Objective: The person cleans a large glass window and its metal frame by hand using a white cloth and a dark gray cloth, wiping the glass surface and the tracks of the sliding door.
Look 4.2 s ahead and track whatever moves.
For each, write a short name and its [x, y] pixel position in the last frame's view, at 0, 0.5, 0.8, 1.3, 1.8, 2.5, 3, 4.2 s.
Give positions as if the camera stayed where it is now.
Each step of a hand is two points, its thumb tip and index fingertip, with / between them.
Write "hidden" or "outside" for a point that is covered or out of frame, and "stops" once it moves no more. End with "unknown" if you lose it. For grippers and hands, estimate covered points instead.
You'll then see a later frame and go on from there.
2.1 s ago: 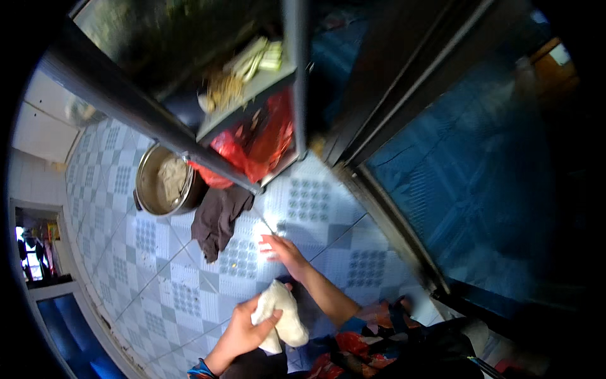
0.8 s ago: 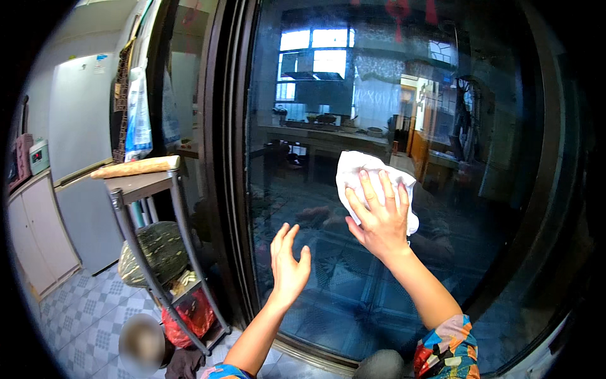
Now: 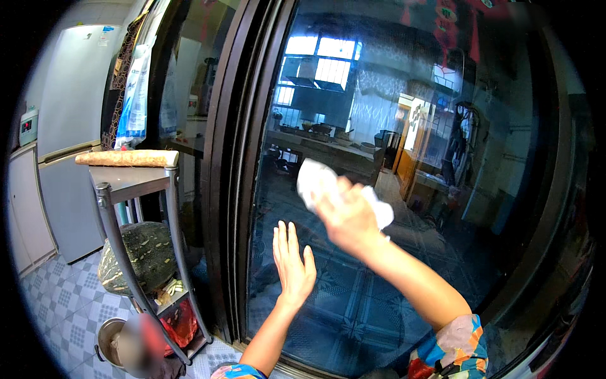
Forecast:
white cloth: [339, 194] [337, 207] [325, 183] [339, 204] [368, 182] [366, 192] [391, 188] [440, 220]
left hand: [307, 249]/[293, 224] [309, 249]/[294, 224] [303, 250]/[290, 224] [302, 253]/[291, 225] [301, 255]/[290, 225] [292, 251]/[288, 225] [295, 249]/[289, 225] [348, 280]/[341, 238]
right hand: [331, 212]/[323, 190] [327, 217]/[317, 195] [303, 193]/[305, 177] [315, 210]/[309, 190] [347, 177]/[337, 152] [343, 187]/[336, 162] [371, 182]/[366, 156] [412, 206]/[415, 182]

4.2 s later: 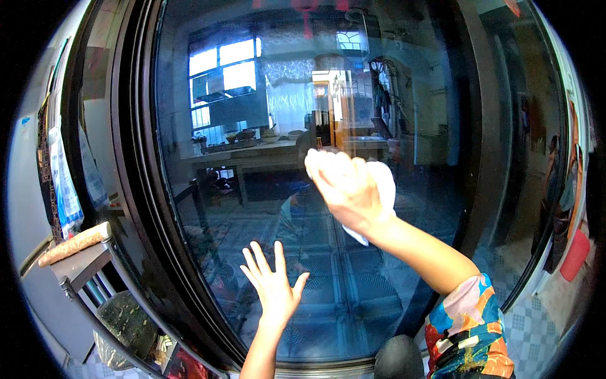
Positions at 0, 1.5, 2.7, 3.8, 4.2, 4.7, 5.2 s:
white cloth: [358, 189] [355, 214] [355, 237] [387, 191] [311, 175] [402, 274] [409, 297]
left hand: [301, 278]/[272, 244] [299, 281]/[275, 244] [307, 280]/[281, 243] [295, 286]/[275, 249] [295, 286]/[276, 248] [294, 284]/[273, 247] [399, 295]/[393, 280]
right hand: [323, 188]/[314, 163] [327, 202]/[325, 185] [327, 234]/[322, 228] [352, 167]/[350, 161] [271, 158]/[268, 155] [381, 278]/[372, 267] [413, 275]/[410, 250]

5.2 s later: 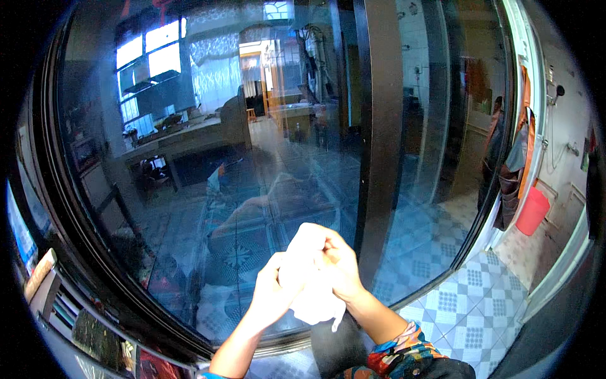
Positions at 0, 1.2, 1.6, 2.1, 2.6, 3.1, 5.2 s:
white cloth: [312, 278] [353, 120] [347, 280] [368, 293] [376, 215] [373, 227] [274, 100]
left hand: [301, 277]/[295, 260] [371, 141]/[374, 98] [357, 288]/[359, 274] [343, 291]/[344, 271] [305, 219]/[312, 191] [296, 214]/[305, 188] [214, 227]/[192, 205]
right hand: [311, 255]/[307, 227] [366, 248]/[388, 224] [390, 253]/[391, 240] [384, 290]/[380, 281] [359, 221]/[363, 208] [359, 236]/[361, 225] [250, 99]/[248, 85]

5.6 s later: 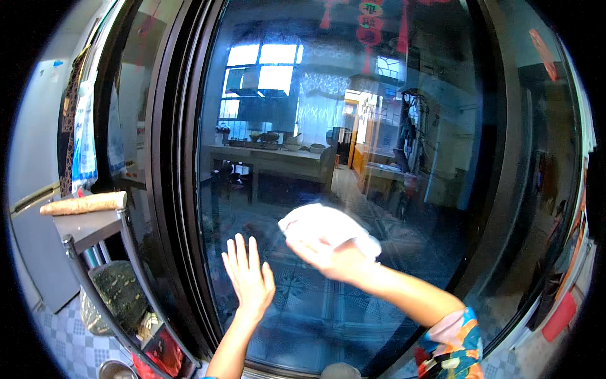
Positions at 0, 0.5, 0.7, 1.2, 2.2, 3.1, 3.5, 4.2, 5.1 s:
white cloth: [329, 233] [357, 182] [373, 160] [360, 200] [314, 171] [315, 141] [318, 153] [284, 168] [254, 198]
left hand: [266, 264]/[250, 238] [272, 262]/[248, 233] [277, 260]/[251, 230] [271, 259]/[245, 229] [283, 259]/[257, 229] [279, 267]/[255, 233] [279, 266]/[257, 235] [285, 264]/[258, 232] [277, 276]/[263, 238]
right hand: [312, 250]/[292, 236] [341, 183]/[330, 162] [353, 162]/[346, 140] [336, 200]/[336, 163] [293, 171]/[297, 147] [287, 141]/[276, 122] [294, 145]/[281, 126] [264, 170]/[250, 153] [235, 200]/[219, 185]

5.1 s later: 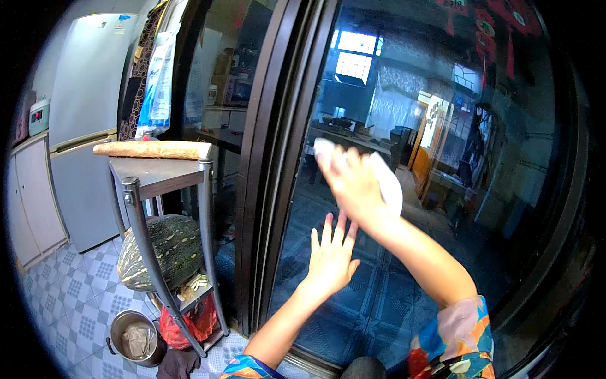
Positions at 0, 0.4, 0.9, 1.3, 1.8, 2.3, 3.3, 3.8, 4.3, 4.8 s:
white cloth: [362, 177] [356, 170] [358, 190] [348, 287] [361, 259] [388, 342] [443, 352] [437, 359] [487, 316] outside
left hand: [359, 261]/[357, 220] [348, 273]/[342, 248] [304, 275]/[290, 267] [292, 265]/[285, 252] [266, 284]/[256, 269] [329, 305]/[316, 288] [372, 323]/[371, 302] [428, 326]/[437, 308] [501, 307]/[519, 286] [496, 313]/[513, 297]
right hand: [340, 176]/[328, 157] [335, 169]/[327, 147] [336, 194]/[327, 169] [330, 295]/[320, 278] [345, 261]/[335, 241] [371, 347]/[362, 338] [432, 356]/[439, 342] [430, 355]/[452, 351] [476, 315]/[496, 304] outside/[416, 375]

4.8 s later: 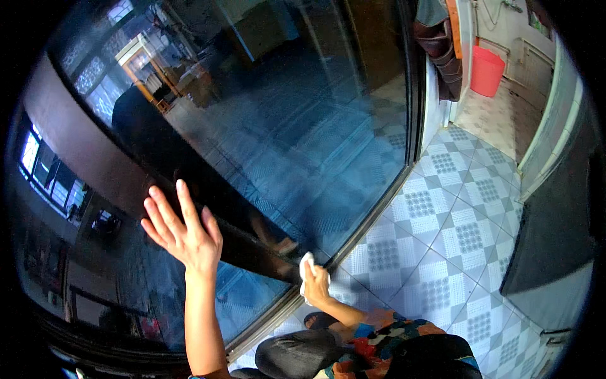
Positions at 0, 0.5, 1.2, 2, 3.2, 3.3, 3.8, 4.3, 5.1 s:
white cloth: [312, 273] [340, 180] [334, 113] [215, 109] [139, 67] [132, 51] [120, 7] outside [192, 89]
right hand: [304, 275]/[303, 259] [335, 179]/[345, 158] [326, 102]/[335, 74] [203, 115]/[176, 90] [120, 66]/[93, 44] [112, 53]/[87, 37] unknown

